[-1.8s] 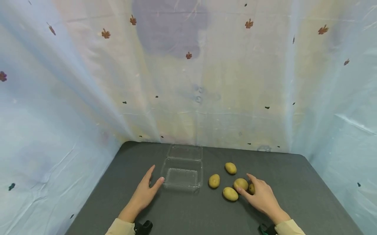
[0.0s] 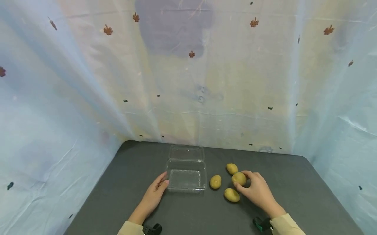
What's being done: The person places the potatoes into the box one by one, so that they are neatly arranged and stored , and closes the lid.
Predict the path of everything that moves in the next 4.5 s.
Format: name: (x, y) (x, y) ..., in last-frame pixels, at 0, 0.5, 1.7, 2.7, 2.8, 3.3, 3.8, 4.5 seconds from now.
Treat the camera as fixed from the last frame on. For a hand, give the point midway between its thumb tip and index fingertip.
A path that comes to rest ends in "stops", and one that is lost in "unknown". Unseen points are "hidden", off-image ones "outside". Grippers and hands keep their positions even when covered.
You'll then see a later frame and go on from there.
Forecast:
round yellow potato: (239, 179) (218, 171) (183, 172) (182, 173) (181, 173) (174, 172) (175, 173) (177, 174)
right hand: (235, 179) (215, 171) (179, 173) (180, 175) (179, 174) (173, 174) (175, 174) (190, 168)

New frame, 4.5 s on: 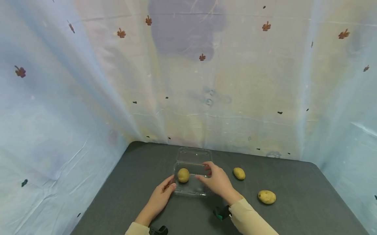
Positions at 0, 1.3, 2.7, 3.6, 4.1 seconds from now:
oblong yellow potato with dark spots: (267, 197) (267, 197) (267, 196) (260, 188) (245, 177)
right hand: (197, 171) (258, 183) (265, 195) (258, 187) (242, 176)

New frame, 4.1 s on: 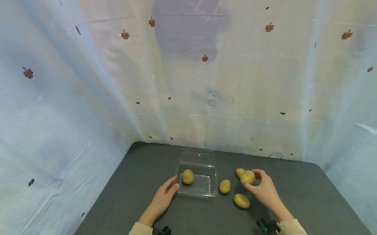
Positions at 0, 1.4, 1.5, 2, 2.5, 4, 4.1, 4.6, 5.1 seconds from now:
oblong yellow potato with dark spots: (248, 178) (215, 178) (212, 180) (203, 179) (198, 178) stops
right hand: (245, 176) (210, 179) (208, 179) (198, 178) (194, 178) (193, 181) (194, 180) (210, 177) (222, 179)

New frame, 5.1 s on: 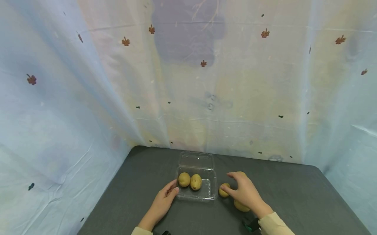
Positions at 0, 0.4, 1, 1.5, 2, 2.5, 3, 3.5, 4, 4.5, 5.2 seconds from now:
smooth oval yellow potato: (242, 206) (242, 206) (242, 206) (241, 204) (242, 203) (242, 203) (243, 201) (232, 184) (210, 178) (207, 178) (207, 182)
right hand: (222, 182) (231, 185) (239, 194) (240, 203) (239, 203) (239, 202) (240, 199) (228, 183) (205, 177) (203, 175) (202, 179)

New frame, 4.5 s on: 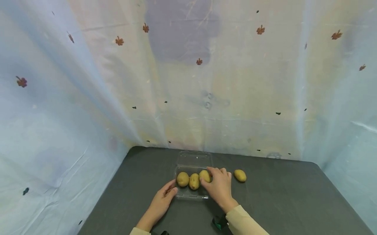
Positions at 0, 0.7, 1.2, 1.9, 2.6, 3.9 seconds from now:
right hand: (201, 174) (200, 179) (201, 180) (201, 183) (212, 174) (239, 176)

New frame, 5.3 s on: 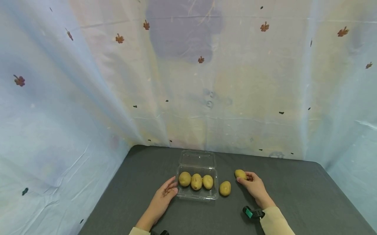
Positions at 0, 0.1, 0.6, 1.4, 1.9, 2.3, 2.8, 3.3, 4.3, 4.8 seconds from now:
small oval yellow potato: (240, 175) (240, 175) (242, 175) (234, 169) (225, 173) (219, 174) (209, 176) (200, 182) (187, 188) (186, 190)
right hand: (239, 176) (239, 177) (241, 176) (232, 171) (221, 175) (216, 176) (206, 178) (197, 184) (184, 189) (184, 190)

